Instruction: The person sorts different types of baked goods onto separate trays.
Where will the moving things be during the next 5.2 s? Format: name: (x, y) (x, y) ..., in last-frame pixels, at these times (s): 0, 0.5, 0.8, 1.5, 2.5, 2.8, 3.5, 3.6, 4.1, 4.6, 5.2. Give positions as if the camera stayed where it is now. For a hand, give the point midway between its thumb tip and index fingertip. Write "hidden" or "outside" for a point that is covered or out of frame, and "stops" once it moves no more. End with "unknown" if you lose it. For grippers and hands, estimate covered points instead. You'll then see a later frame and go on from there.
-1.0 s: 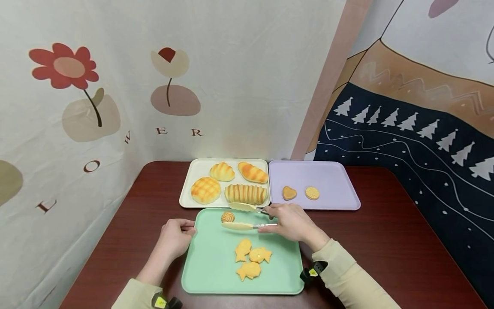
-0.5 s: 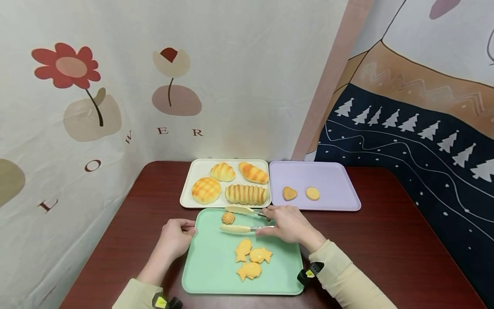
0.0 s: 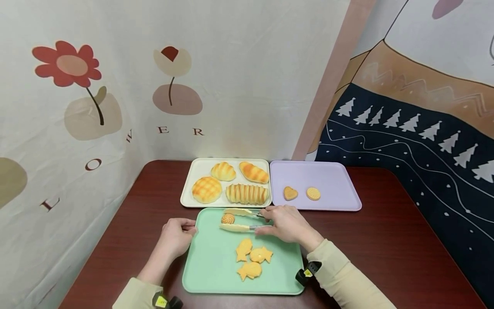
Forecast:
yellow-tipped metal tongs: (249, 221) (250, 220) (250, 221) (258, 213) (291, 196) (301, 194) (323, 192) (325, 192) (337, 192) (343, 194) (346, 197)
round swirl cookie: (228, 219) (228, 220) (229, 219) (236, 210) (269, 190) (280, 186) (304, 182) (306, 183) (317, 182) (326, 184) (329, 188)
right hand: (253, 230) (253, 230) (252, 228) (258, 219) (292, 200) (302, 198) (325, 197) (328, 197) (337, 199) (346, 201) (348, 205)

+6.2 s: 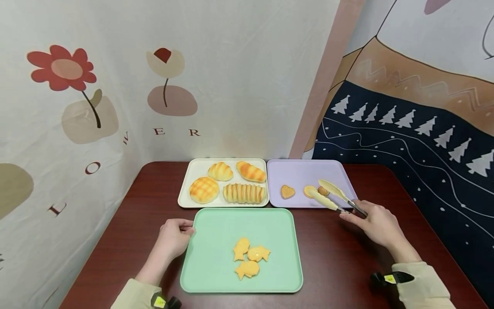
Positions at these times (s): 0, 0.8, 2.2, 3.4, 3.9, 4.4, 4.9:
yellow-tipped metal tongs: (339, 199) (323, 215) (294, 243) (286, 251) stops
right hand: (341, 207) (324, 221) (294, 247) (287, 257) (289, 263) (289, 264) (288, 260)

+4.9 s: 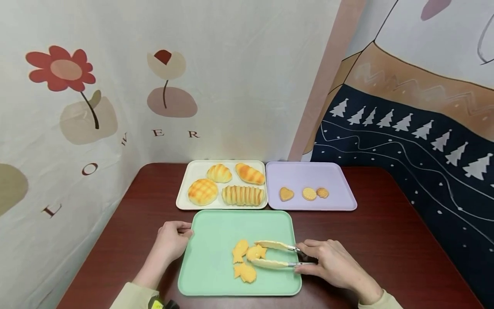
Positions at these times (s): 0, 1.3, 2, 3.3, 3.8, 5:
yellow-tipped metal tongs: (286, 256) (305, 223) (314, 209) (322, 191) (323, 188) (321, 186)
fish-shaped cookie: (255, 253) (275, 217) (285, 200) (298, 183) stops
right hand: (287, 262) (304, 229) (315, 214) (324, 197) (324, 193) (320, 190)

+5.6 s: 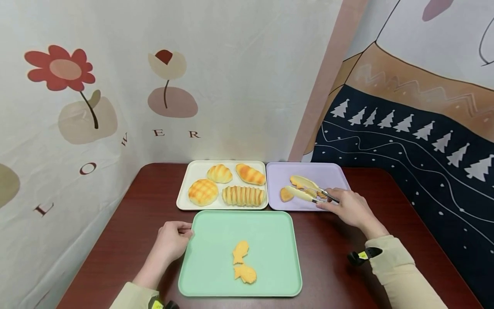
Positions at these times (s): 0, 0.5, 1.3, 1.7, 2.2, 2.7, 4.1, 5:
yellow-tipped metal tongs: (315, 192) (305, 199) (289, 228) (285, 238) (281, 252) (276, 265) (276, 274) (280, 264)
right hand: (315, 196) (306, 203) (290, 232) (286, 245) (282, 259) (277, 271) (278, 281) (281, 272)

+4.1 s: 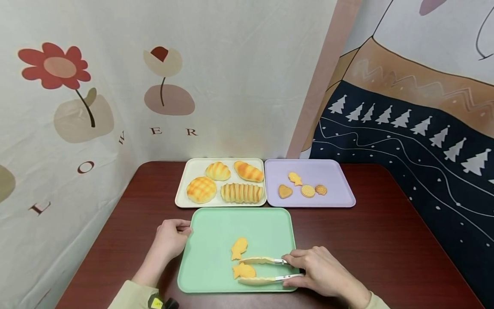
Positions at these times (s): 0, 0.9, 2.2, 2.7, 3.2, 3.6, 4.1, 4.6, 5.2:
yellow-tipped metal tongs: (275, 270) (278, 261) (304, 219) (316, 204) (325, 194) (333, 190) (336, 186) stops
fish-shaped cookie: (245, 271) (246, 261) (275, 211) (288, 192) (301, 182) (308, 178) (314, 174) stops
right hand: (277, 277) (279, 268) (304, 225) (317, 210) (328, 200) (334, 196) (338, 192) stops

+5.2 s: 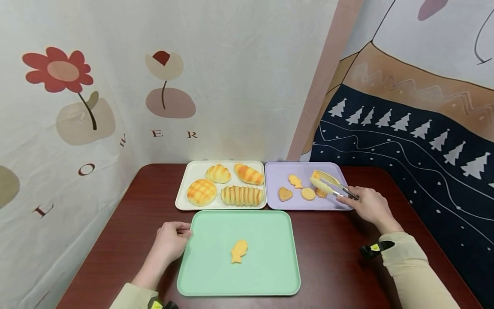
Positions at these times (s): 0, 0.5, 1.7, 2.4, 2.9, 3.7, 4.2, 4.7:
yellow-tipped metal tongs: (335, 186) (332, 185) (321, 198) (304, 208) (291, 221) (276, 239) (271, 248) (267, 252)
fish-shaped cookie: (316, 176) (312, 174) (306, 176) stops
right hand: (337, 193) (334, 193) (322, 203) (303, 213) (292, 225) (276, 244) (270, 253) (268, 256)

